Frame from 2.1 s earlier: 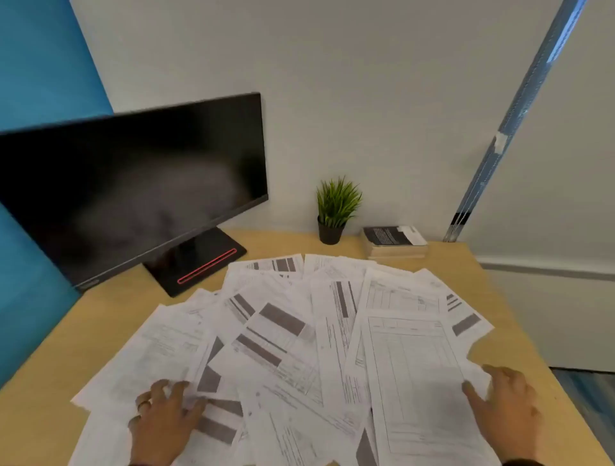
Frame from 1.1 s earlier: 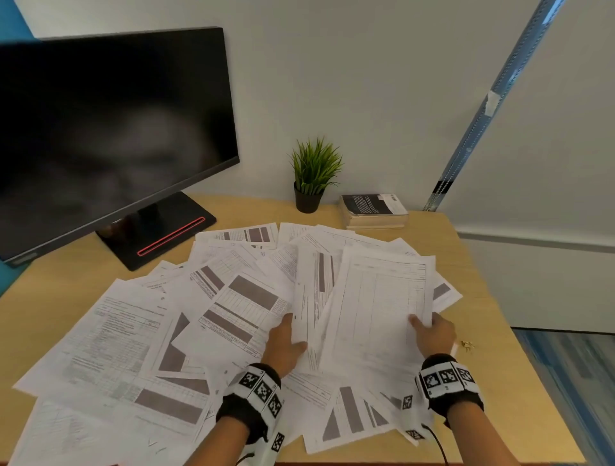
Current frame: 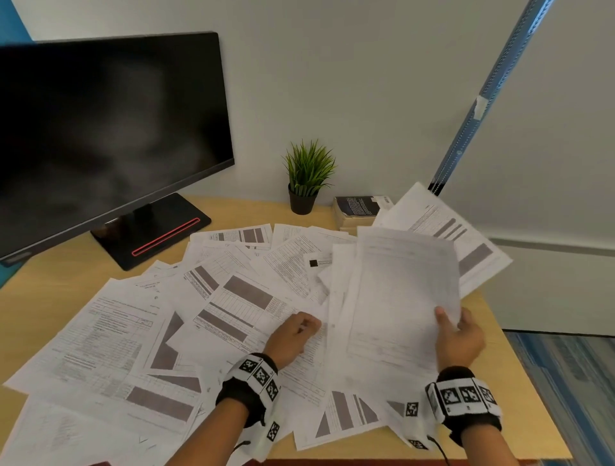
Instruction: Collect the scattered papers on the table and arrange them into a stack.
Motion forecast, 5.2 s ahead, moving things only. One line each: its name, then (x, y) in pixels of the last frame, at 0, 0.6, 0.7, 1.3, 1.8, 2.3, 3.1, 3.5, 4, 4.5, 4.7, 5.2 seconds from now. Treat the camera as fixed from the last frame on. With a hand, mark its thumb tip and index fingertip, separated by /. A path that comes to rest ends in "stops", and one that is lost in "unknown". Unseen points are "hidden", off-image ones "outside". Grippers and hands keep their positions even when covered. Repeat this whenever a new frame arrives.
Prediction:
stack of printed papers: (394, 307) (372, 299) (357, 311) (337, 335) (318, 311) (293, 262) (89, 330) (102, 327) (117, 324) (132, 321) (168, 318) (265, 279)
left hand: (319, 321)/(320, 325) (289, 281)/(295, 293) (272, 282)/(290, 297) (246, 335)/(254, 339) (262, 319)/(267, 324) (264, 282)/(228, 244) (72, 374)/(61, 384) unknown
right hand: (440, 308)/(446, 303) (417, 297)/(420, 284) (399, 312)/(402, 305) (379, 347)/(383, 345) (347, 341)/(356, 319) (310, 276)/(320, 254) (279, 329)/(304, 295) (374, 327)/(396, 313) (400, 326)/(408, 322) (390, 302)/(405, 293) (411, 276)/(419, 271) (313, 268)/(317, 256)

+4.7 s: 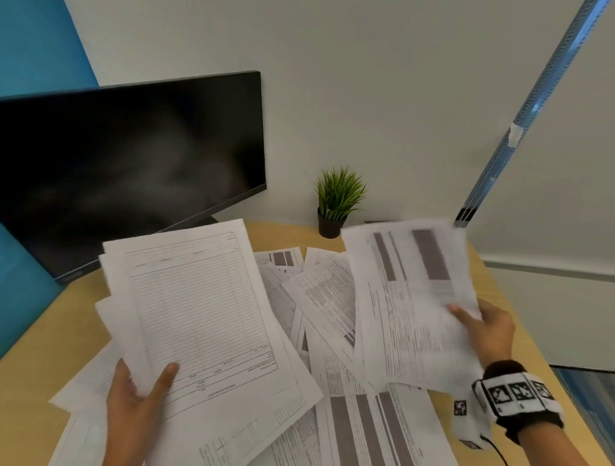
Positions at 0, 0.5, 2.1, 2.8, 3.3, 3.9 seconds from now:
stack of printed papers: (207, 341) (304, 306) hidden (160, 343) (153, 341) (188, 341)
left hand: (179, 362)/(157, 341) (248, 301)/(249, 286) unknown
right hand: (450, 306)/(458, 301) (353, 296)/(357, 284) unknown

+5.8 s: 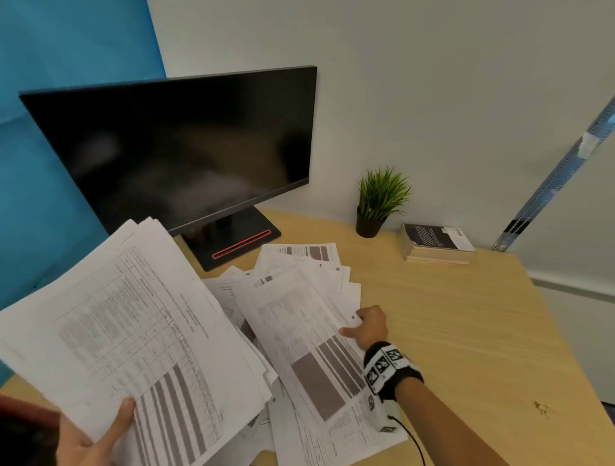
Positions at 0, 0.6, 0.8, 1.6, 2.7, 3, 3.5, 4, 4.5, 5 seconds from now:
stack of printed papers: (144, 346) (214, 342) (283, 329) (377, 281) (471, 330) stops
left hand: (143, 402)/(113, 374) (197, 363)/(173, 339) (232, 328)/(224, 310) (322, 323)/(314, 287) (291, 351)/(277, 333) (276, 331)/(240, 313) (235, 366)/(163, 362) (232, 353)/(201, 307) (231, 326)/(225, 315) (281, 325)/(252, 304)
right hand: (334, 330)/(351, 325) (407, 296)/(412, 291) (381, 309)/(380, 298) (395, 331)/(397, 312) (351, 361)/(360, 360) (346, 325)/(359, 320) (369, 319)/(376, 316) (365, 327)/(370, 320) (408, 305)/(418, 296) (345, 356)/(356, 326)

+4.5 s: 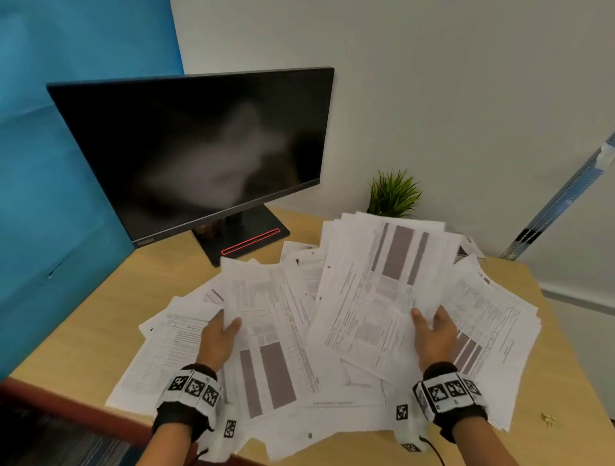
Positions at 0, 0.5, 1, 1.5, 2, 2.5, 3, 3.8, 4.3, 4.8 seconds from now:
stack of printed papers: (485, 336) (485, 336) (485, 336) (485, 336) (485, 336) (460, 337) (467, 337) stops
left hand: (238, 321)/(232, 310) (288, 323)/(260, 301) (299, 269)/(289, 245) (295, 281)/(284, 268) (293, 301)/(284, 280) (248, 358)/(221, 338) (222, 396)/(161, 442) (257, 341)/(206, 339) (252, 310)/(256, 304) (276, 261)/(255, 243)
right hand: (416, 310)/(426, 300) (350, 358)/(362, 328) (397, 276)/(409, 256) (371, 303)/(381, 284) (401, 305)/(421, 285) (478, 376)/(480, 360) (334, 317)/(359, 315) (310, 335)/(350, 315) (327, 316)/(335, 299) (352, 267)/(363, 240)

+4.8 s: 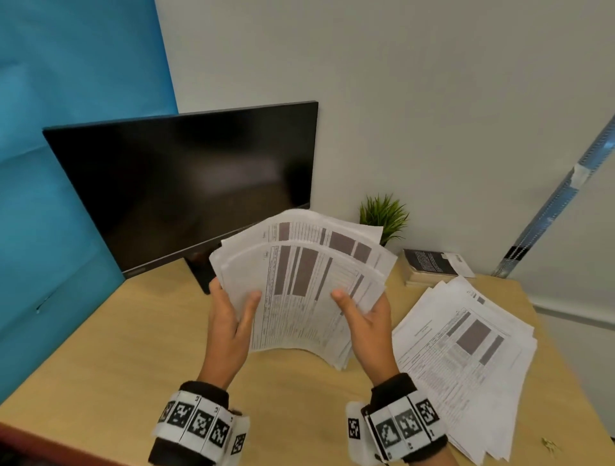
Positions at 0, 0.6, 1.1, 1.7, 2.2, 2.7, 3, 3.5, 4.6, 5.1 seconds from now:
stack of printed papers: (466, 360) (381, 315) (453, 358) (385, 397) (378, 313) (384, 300) (385, 302) (379, 310) (348, 391) (367, 328)
left hand: (261, 290)/(239, 272) (329, 311)/(311, 279) (406, 362)/(392, 324) (352, 386)/(340, 364) (339, 314)/(335, 294) (362, 283)/(337, 252) (364, 267)/(329, 220) (349, 273)/(349, 253) (300, 371)/(295, 342) (315, 316)/(305, 296)
right hand: (336, 292)/(347, 266) (421, 332)/(434, 315) (460, 384)/(511, 383) (428, 432)/(437, 422) (432, 354)/(436, 334) (425, 293)/(449, 272) (432, 273)/(455, 244) (423, 300)/(433, 284) (408, 422)/(404, 399) (411, 341)/(427, 322)

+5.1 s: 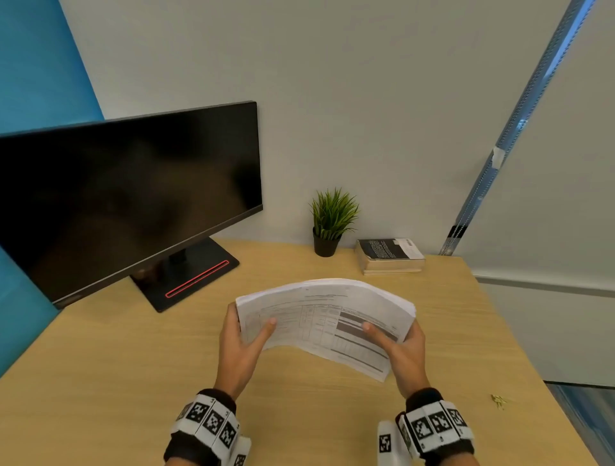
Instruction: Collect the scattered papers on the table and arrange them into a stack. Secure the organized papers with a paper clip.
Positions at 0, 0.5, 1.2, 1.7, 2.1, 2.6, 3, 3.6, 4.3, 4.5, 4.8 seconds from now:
stack of printed papers: (325, 322) (326, 321) (323, 321) (325, 321) (316, 375) stops
small gold binder clip: (499, 401) (499, 401) (499, 401) (499, 401) (499, 401) (499, 401) (445, 376) (323, 327) (313, 463) (312, 460) (309, 456)
left hand: (271, 318)/(259, 300) (254, 271)/(248, 267) (253, 314)/(259, 301) (252, 326)/(254, 314) (249, 379)/(237, 365) (326, 441)/(339, 410) (343, 428)/(340, 394) (316, 329)/(321, 340) (304, 313)/(314, 305) (304, 320)/(312, 314) (307, 326)/(313, 316)
right hand: (366, 327)/(380, 307) (395, 294)/(391, 297) (376, 329)/(381, 311) (380, 337)/(384, 319) (371, 384)/(377, 378) (497, 412)/(500, 395) (444, 370)/(443, 373) (327, 316)/(320, 325) outside/(307, 458) (314, 463)/(310, 449) (313, 461)/(310, 448)

